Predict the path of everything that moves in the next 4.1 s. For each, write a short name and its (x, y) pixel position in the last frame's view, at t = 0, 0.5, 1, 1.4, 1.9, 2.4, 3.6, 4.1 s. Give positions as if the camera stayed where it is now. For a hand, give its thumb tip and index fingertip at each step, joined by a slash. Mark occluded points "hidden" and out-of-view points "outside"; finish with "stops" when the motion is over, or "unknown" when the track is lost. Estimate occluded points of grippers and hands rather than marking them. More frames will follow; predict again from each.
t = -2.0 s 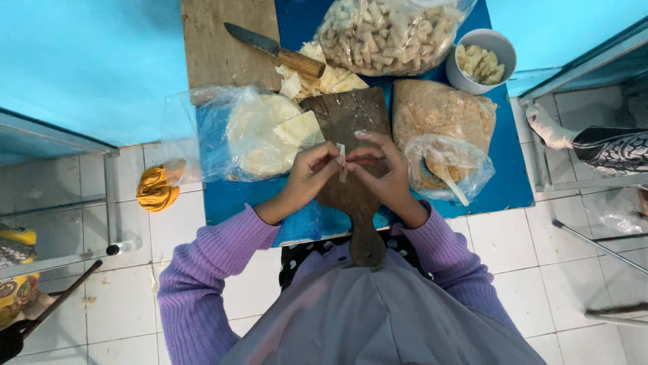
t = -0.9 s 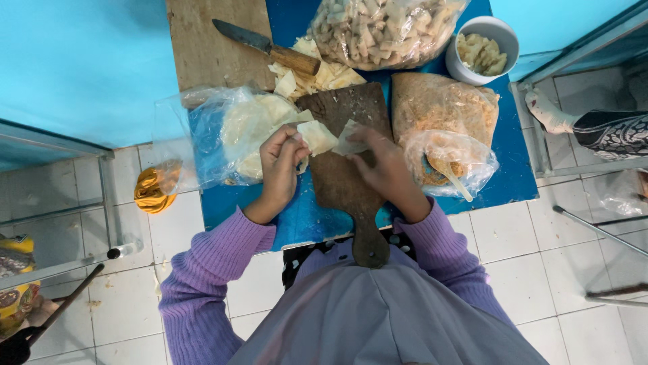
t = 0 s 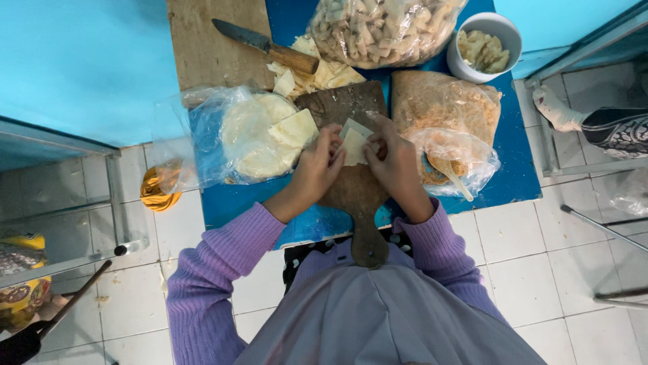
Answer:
stack of cut pastry wrappers: (295, 130) (310, 128) (347, 173) (339, 158) (332, 158) (325, 165) (308, 153) (310, 156)
left hand: (344, 153)/(338, 130) (305, 145)/(305, 119) (338, 156)/(343, 155) (328, 143)/(340, 141) (331, 152)/(339, 148) (335, 155)/(336, 142) (313, 135)/(315, 127) (313, 135)/(315, 128)
right hand: (365, 148)/(373, 114) (362, 147)/(368, 121) (353, 161)/(364, 118) (359, 161)/(360, 148) (345, 161)/(358, 141) (355, 156)/(363, 121) (362, 148)/(354, 129) (367, 140)/(367, 116)

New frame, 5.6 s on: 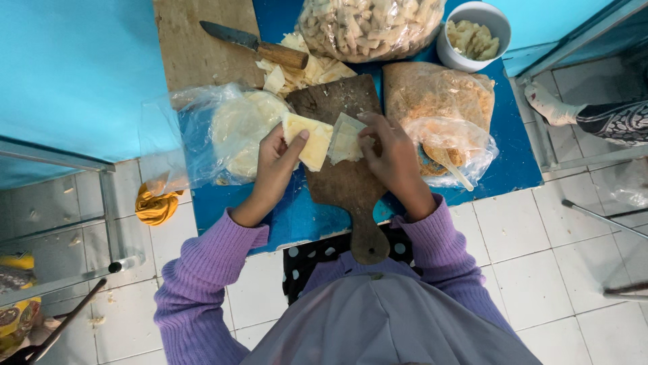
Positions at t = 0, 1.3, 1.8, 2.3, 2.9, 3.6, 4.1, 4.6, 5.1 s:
stack of cut pastry wrappers: (309, 139) (328, 147) (329, 146) (314, 140) (311, 139) (314, 139) (319, 140) (333, 144) (330, 156)
thin pastry wrapper piece: hidden hidden (340, 152) (387, 113) (348, 151) (348, 158) (351, 158) hidden hidden
left hand: (305, 133)/(311, 129) (318, 155)/(333, 149) (327, 155)/(335, 151) (302, 139)/(312, 135) (299, 136)/(311, 131) (303, 137)/(315, 132) (306, 140)/(319, 135) (327, 161)/(340, 150) (326, 155)/(331, 151)
right hand: (367, 141)/(365, 117) (337, 167)/(349, 145) (349, 155)/(355, 131) (389, 125)/(395, 113) (358, 166)/(355, 155) (365, 161)/(353, 146) (370, 151)/(373, 126) (339, 169)/(350, 148) (374, 149)/(382, 129)

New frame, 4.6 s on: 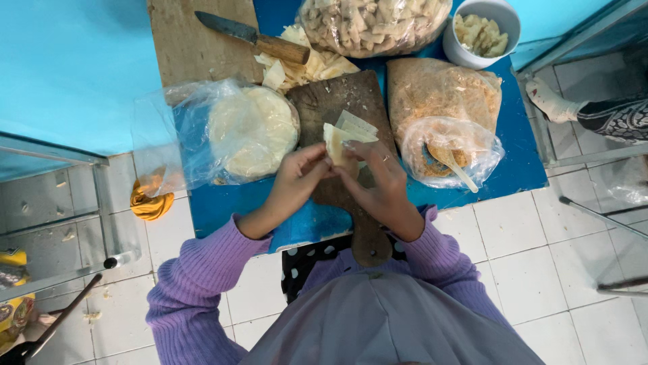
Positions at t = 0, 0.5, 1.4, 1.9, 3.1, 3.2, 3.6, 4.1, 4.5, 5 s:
stack of cut pastry wrappers: (334, 143) (330, 154) (327, 141) (337, 145) (279, 120) (283, 122) (296, 127) (330, 157) (322, 148) (319, 138)
thin pastry wrapper piece: hidden (363, 148) (353, 171) (348, 179) (348, 179) hidden hidden hidden hidden hidden
thin pastry wrapper piece: hidden hidden hidden (343, 150) (347, 162) (347, 170) (352, 174) (353, 181) stops
left hand: (328, 160)/(341, 149) (327, 154)/(332, 150) (313, 145)/(324, 138) (335, 163)/(341, 153) (271, 120)/(275, 107) (274, 122)/(277, 109) (286, 128)/(292, 120) (326, 154)/(324, 159) (317, 143)/(314, 150) (309, 133)/(314, 137)
right hand: (341, 170)/(352, 149) (376, 148)/(385, 128) (366, 178)/(367, 161) (353, 162)/(361, 144) (371, 167)/(369, 162) (369, 177)/(366, 169) (379, 182)/(368, 173) (356, 165)/(358, 145) (369, 164)/(369, 131) (374, 115)/(373, 73)

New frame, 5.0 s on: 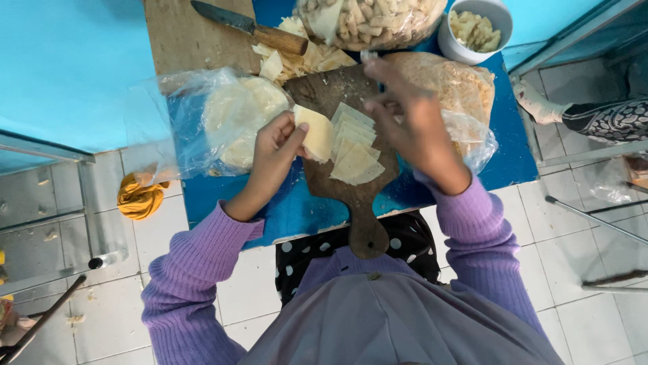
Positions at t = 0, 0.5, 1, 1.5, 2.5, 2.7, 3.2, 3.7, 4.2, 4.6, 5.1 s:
stack of cut pastry wrappers: (315, 132) (330, 136) (332, 137) (331, 138) (310, 131) (282, 124) (265, 128) stops
thin pastry wrapper piece: hidden hidden hidden (341, 139) (351, 170) (352, 174) (359, 176) stops
left hand: (305, 126)/(310, 130) (325, 157)/(333, 140) (332, 157)/(332, 146) (330, 155)/(329, 154) (300, 131)/(297, 126) (275, 127)/(270, 107) (331, 190)/(328, 173) (334, 181)/(329, 176) (330, 176)/(327, 178) (327, 183)/(320, 178) (334, 175)/(323, 160)
right hand: (371, 107)/(371, 65) (334, 161)/(346, 130) (344, 158)/(350, 125) (344, 162)/(351, 122) (373, 192)/(360, 182) (369, 189)/(365, 180) (376, 172)/(380, 159) (379, 177)/(383, 155) (378, 168)/(372, 142) (404, 163)/(411, 138) (484, 68)/(483, 57)

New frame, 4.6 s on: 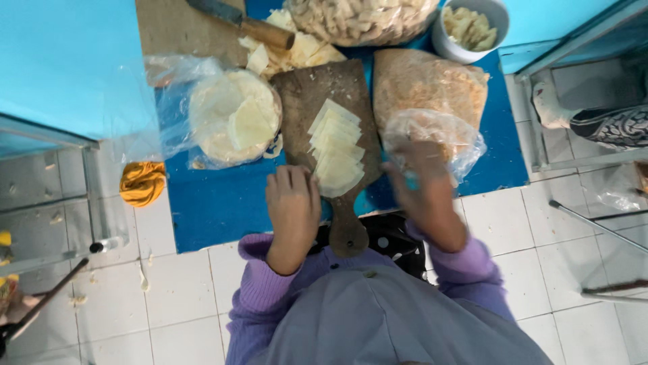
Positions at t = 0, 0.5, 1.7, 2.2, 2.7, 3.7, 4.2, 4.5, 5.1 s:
left hand: (315, 179)/(308, 175) (323, 172)/(311, 157) (323, 173)/(312, 157) (325, 173)/(314, 157) (329, 193)/(328, 172) (335, 194)/(333, 172) (334, 194)/(333, 172) (335, 190)/(330, 167) (336, 165)/(321, 136)
right hand: (392, 163)/(399, 138) (483, 68)/(482, 56) (450, 65)/(467, 48) (457, 65)/(470, 41) (374, 173)/(343, 162) (365, 167)/(336, 149) (366, 139)/(338, 126) (378, 129)/(344, 122) (360, 131)/(339, 113)

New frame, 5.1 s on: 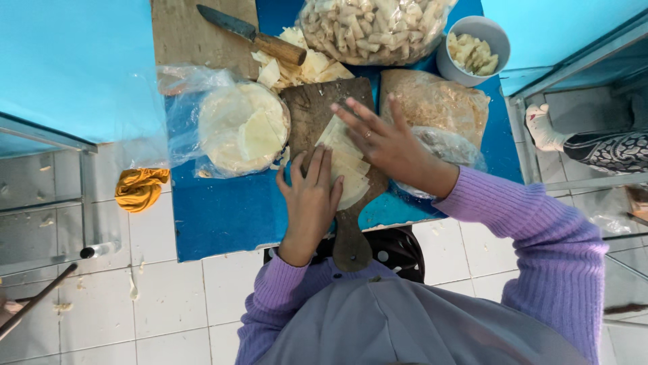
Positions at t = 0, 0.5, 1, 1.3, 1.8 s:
left hand: (340, 178)/(326, 149) (339, 178)/(326, 150) (340, 179)/(328, 151) (339, 178)/(328, 151) (324, 193)/(314, 186)
right hand: (365, 146)/(345, 128) (367, 139)/(336, 123) (363, 132)/(340, 113) (364, 134)/(341, 117) (463, 177)/(458, 150)

